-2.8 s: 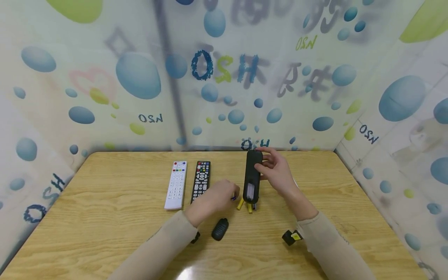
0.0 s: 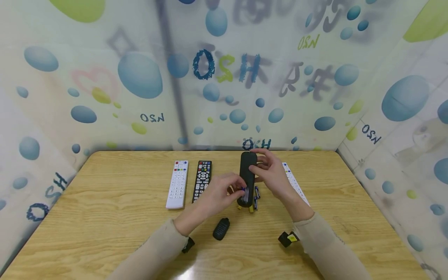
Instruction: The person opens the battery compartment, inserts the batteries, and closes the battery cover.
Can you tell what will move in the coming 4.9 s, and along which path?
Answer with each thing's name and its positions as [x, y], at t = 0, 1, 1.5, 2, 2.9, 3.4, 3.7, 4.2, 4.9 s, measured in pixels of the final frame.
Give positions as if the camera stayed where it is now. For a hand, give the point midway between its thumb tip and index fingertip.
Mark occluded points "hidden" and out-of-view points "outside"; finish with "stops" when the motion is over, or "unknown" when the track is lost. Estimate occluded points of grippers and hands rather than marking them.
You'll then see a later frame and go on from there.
left hand: [242, 191] [240, 188] [236, 178] [236, 179] [235, 179] [236, 177] [232, 174] [227, 185] [224, 186]

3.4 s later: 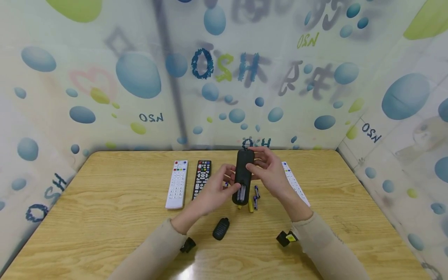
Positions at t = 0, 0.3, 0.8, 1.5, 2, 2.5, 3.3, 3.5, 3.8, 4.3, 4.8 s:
left hand: [235, 177] [232, 174] [226, 184] [224, 186] [226, 189] [226, 189] [228, 185] [226, 183] [225, 181] [228, 182] [233, 185]

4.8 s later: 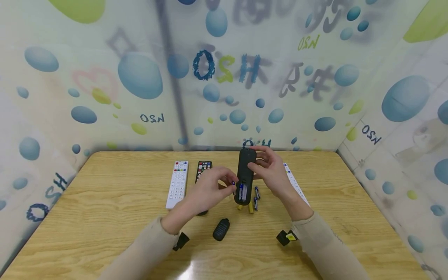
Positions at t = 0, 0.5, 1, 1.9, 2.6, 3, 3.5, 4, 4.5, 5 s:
blue battery: [233, 184] [237, 188] [241, 189] stops
left hand: [233, 186] [234, 191] [234, 196] [234, 202] [237, 197] [238, 190] stops

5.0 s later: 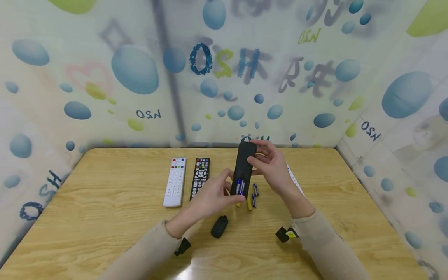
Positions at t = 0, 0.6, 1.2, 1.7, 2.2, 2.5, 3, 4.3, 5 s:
black battery cover: [219, 226] [219, 226] [219, 226] [219, 227] [219, 227] [219, 227] [221, 227] [240, 195] [240, 193]
left hand: [238, 190] [237, 190] [229, 210] [222, 224] [221, 224] [222, 224] [225, 224] [237, 193] [237, 190]

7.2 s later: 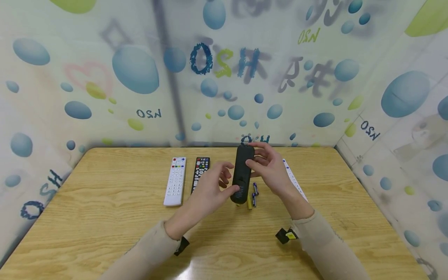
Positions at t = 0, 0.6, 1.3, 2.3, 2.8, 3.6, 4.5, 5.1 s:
black remote with rounded ends: [242, 174] [242, 174] [241, 175] [239, 169] [237, 169] [239, 168] [251, 172] [262, 179]
black battery cover: [239, 192] [239, 193] [238, 194] [233, 186] [232, 186] hidden hidden hidden
left hand: [233, 179] [233, 181] [232, 181] [234, 182] [233, 182] [236, 180] [226, 183] [216, 180]
right hand: [244, 153] [244, 153] [243, 154] [243, 152] [238, 152] [238, 152] [243, 155] [249, 162]

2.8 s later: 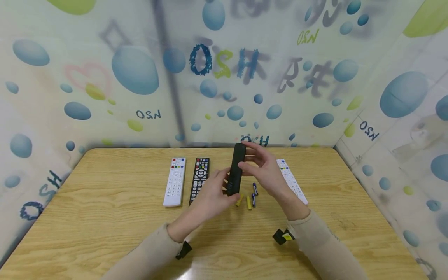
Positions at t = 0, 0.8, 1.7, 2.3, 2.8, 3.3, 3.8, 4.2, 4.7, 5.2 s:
black remote with rounded ends: [237, 170] [238, 168] [250, 172] [262, 179] [268, 185] stops
left hand: [233, 182] [235, 181] [226, 183] [215, 180] [208, 179] [205, 178] [202, 178] [202, 179] [201, 179] [204, 169]
right hand: [237, 153] [237, 153] [243, 155] [249, 162] [253, 169] [254, 172] [254, 175] [253, 174] [254, 172] [248, 170]

